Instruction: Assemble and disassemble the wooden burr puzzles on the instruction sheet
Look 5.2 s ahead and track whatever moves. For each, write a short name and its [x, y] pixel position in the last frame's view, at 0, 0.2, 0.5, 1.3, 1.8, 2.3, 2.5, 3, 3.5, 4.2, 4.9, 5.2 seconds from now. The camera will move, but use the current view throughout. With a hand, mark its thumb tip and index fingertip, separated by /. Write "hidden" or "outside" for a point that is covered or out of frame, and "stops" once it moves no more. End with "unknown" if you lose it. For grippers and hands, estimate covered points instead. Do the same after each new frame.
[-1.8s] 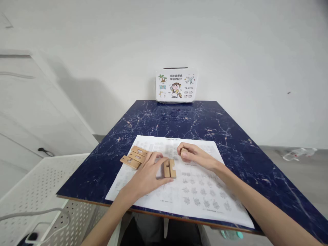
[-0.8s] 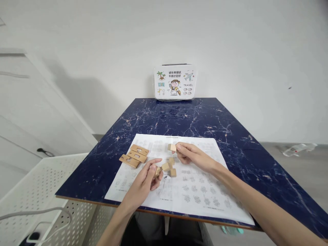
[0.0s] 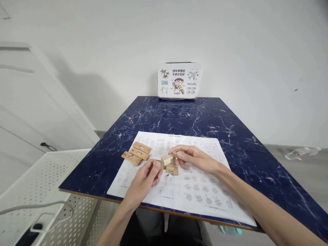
notched wooden block: [163, 163] [164, 166] [164, 171] [164, 179] [164, 178] [165, 172] [159, 163] [155, 165] [156, 166] [154, 164] [161, 168] [159, 168]
notched wooden block: [174, 158] [174, 162] [172, 168] [170, 173] [170, 176] [169, 176] [163, 169] [158, 169] [160, 170] [158, 170] [165, 173] [164, 173]
notched wooden block: [173, 170] [173, 170] [173, 170] [173, 170] [173, 170] [173, 170] [173, 170] [171, 163] [171, 153] [164, 165] [168, 171] [162, 167]
left hand: [161, 162]/[159, 175] [161, 163]/[162, 175] [162, 162]/[168, 169] [165, 167]/[173, 168] [173, 180]/[177, 169] [166, 170]/[169, 166] [158, 161]/[163, 159] [169, 178]/[162, 158] [168, 177]/[157, 162] [165, 177]/[154, 159] [169, 180]/[163, 159] [167, 179]/[161, 160]
right hand: [176, 154]/[170, 158] [175, 159]/[170, 164] [174, 165]/[172, 168] [168, 174]/[176, 173] [165, 170]/[181, 172] [168, 162]/[180, 171] [174, 150]/[179, 157] [171, 173]/[172, 158] [175, 150]/[177, 158] [169, 164]/[177, 175] [174, 169]/[166, 178] [165, 170]/[163, 172]

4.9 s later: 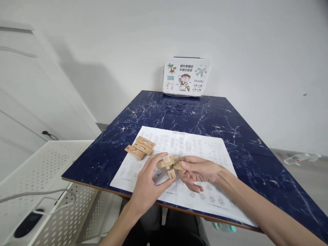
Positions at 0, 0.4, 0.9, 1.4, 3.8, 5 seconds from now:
notched wooden block: [170, 168] [169, 168] [169, 169] [174, 164] [174, 163] [168, 171]
notched wooden block: [179, 166] [173, 162] [169, 161] hidden [177, 155] [171, 162]
left hand: [173, 176]/[168, 154] [170, 174]/[167, 155] [172, 174]/[167, 155] [174, 169]/[172, 150] [176, 169]/[175, 148] [171, 181]/[169, 155]
right hand: [181, 165]/[171, 173] [171, 165]/[168, 167] [168, 164]/[169, 166] unknown

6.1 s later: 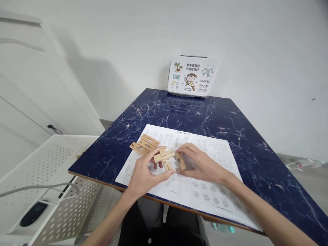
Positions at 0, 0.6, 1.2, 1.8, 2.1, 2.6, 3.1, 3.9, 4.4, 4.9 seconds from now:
notched wooden block: [163, 156] [166, 162] [162, 156] [166, 159] [169, 162] [163, 156] [165, 158] [168, 163] [166, 162] [169, 168]
notched wooden block: [166, 163] [171, 168] [166, 162] [169, 165] [172, 169] [166, 162] [169, 166] [173, 169] [171, 168] [173, 172]
notched wooden block: [181, 161] [180, 166] [178, 158] [179, 158] [182, 159] [179, 160] [178, 163] [176, 165] [172, 164] [176, 168]
left hand: [173, 170]/[166, 147] [176, 176]/[173, 153] [172, 168]/[164, 147] [175, 174]/[169, 150] [175, 179]/[172, 153] [171, 168]/[165, 147] [174, 173]/[169, 149] [176, 176]/[175, 154] [176, 177]/[173, 153] [177, 181]/[175, 157]
right hand: [178, 173]/[175, 156] [181, 170]/[170, 162] [174, 163]/[172, 152] [177, 164]/[172, 152] [178, 164]/[173, 159] [175, 170]/[174, 150] [179, 165]/[170, 157] [177, 166]/[170, 162] [177, 161]/[171, 157] [177, 159]/[183, 173]

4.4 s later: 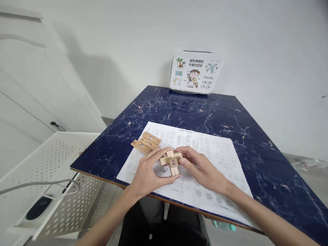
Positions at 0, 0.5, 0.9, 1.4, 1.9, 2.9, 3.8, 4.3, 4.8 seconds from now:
notched wooden block: [168, 160] [171, 167] [183, 147] [226, 141] [229, 141] stops
notched wooden block: [173, 167] [175, 171] [184, 149] [227, 141] [229, 141] stops
notched wooden block: [174, 163] [177, 167] [186, 152] [229, 142] [232, 141] stops
flat wooden slat marked 3: [141, 147] [141, 147] [141, 147] [141, 147] [149, 152] [176, 165] [170, 165] [170, 162] [175, 148]
flat slotted wooden slat: [149, 143] [149, 143] [149, 143] [149, 143] [152, 145] [181, 157] [173, 149] [166, 139] [169, 139]
flat slotted wooden slat: [152, 137] [152, 137] [152, 137] [152, 137] [154, 138] [177, 148] [181, 143] stops
left hand: [178, 175]/[175, 151] [178, 179]/[177, 155] [171, 167]/[165, 141] [148, 153]/[143, 133] [150, 158]/[145, 135] [169, 156]/[169, 151] [161, 150]/[161, 152] [157, 143]/[159, 142] [160, 145]/[161, 142]
right hand: [179, 160]/[173, 155] [179, 157]/[185, 172] [191, 142]/[191, 153] [229, 143]/[233, 145] [170, 159]/[164, 149] [183, 153]/[179, 146] [185, 146]/[185, 143] [174, 166]/[176, 162] [179, 151]/[182, 159]

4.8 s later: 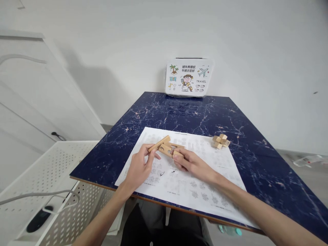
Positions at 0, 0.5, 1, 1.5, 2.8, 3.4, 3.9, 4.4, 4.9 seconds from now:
flat wooden slat marked 3: [170, 152] [172, 152] [173, 153] [173, 152] [171, 154] [168, 152] [168, 151] [159, 144] [159, 145]
flat slotted wooden slat: [159, 144] [161, 145] [162, 146] [164, 149] [171, 154] [170, 156] [168, 155] [159, 146] [159, 147]
flat slotted wooden slat: [176, 146] [176, 146] [176, 146] [176, 146] [176, 146] [176, 146] [176, 146] [177, 147] [181, 136]
left hand: [156, 150]/[157, 147] [159, 155]/[159, 153] [160, 156]/[159, 154] [161, 159]/[158, 159] [164, 162]/[165, 163] [164, 161]/[165, 162] [163, 159]/[163, 159] [155, 153]/[154, 151] [154, 153]/[154, 150]
right hand: [173, 154]/[177, 162] [173, 154]/[183, 164] [173, 154]/[180, 164] [172, 155]/[179, 164] [171, 157]/[175, 165] [169, 158]/[176, 171] [168, 160]/[175, 172] [178, 151]/[177, 149] [186, 139]/[187, 149]

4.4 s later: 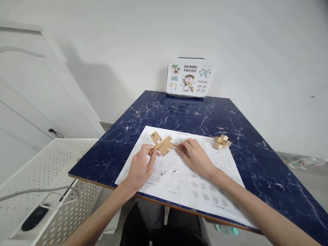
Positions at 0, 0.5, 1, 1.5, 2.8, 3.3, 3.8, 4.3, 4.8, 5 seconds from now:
flat wooden slat marked 3: [160, 143] [160, 145] [166, 153] [170, 157] [166, 163] [170, 159] [230, 158] stops
flat slotted wooden slat: [160, 145] [161, 146] [162, 156] [162, 158] [161, 167] [164, 159] [225, 156] [229, 158] stops
flat slotted wooden slat: [178, 146] [183, 136] [178, 149] [175, 158] [170, 164] [174, 155] [234, 161] [231, 159] stops
left hand: [156, 152]/[155, 150] [154, 153]/[155, 149] [158, 159]/[159, 156] [160, 160]/[160, 161] [173, 180]/[165, 149] [173, 176]/[164, 146] [168, 165]/[169, 150] [133, 159]/[132, 149] stops
right hand: [178, 150]/[178, 149] [187, 139]/[188, 149] [184, 152]/[179, 151] [177, 161]/[173, 159] [173, 159]/[170, 166] [177, 151]/[177, 160] [242, 162]/[235, 167] [217, 187]/[213, 187] stops

